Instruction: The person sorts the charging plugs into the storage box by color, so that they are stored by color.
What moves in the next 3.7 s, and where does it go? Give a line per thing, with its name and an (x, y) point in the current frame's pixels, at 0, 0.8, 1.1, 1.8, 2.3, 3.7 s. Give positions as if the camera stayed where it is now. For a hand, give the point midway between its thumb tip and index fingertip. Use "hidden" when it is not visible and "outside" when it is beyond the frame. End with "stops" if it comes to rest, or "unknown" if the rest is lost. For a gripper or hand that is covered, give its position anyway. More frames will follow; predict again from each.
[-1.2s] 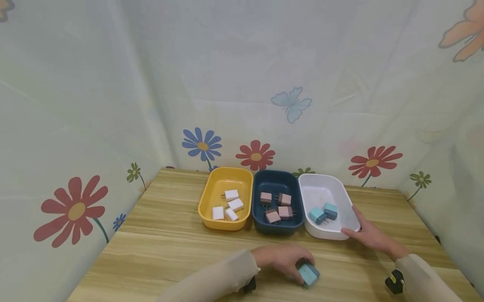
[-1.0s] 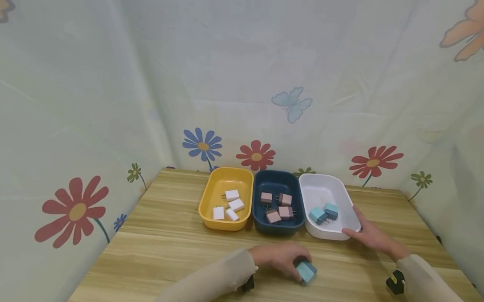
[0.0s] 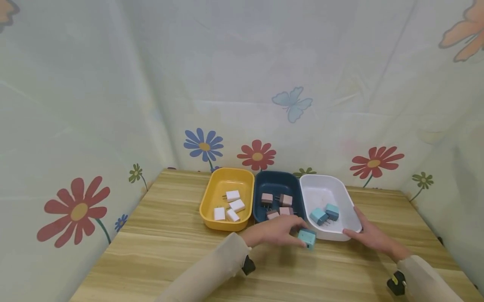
teal charging plug: (306, 238) (314, 223) (319, 222) (325, 221) (327, 222) (328, 225)
left hand: (302, 235) (309, 221) (313, 220) (318, 217) (321, 218) (311, 217)

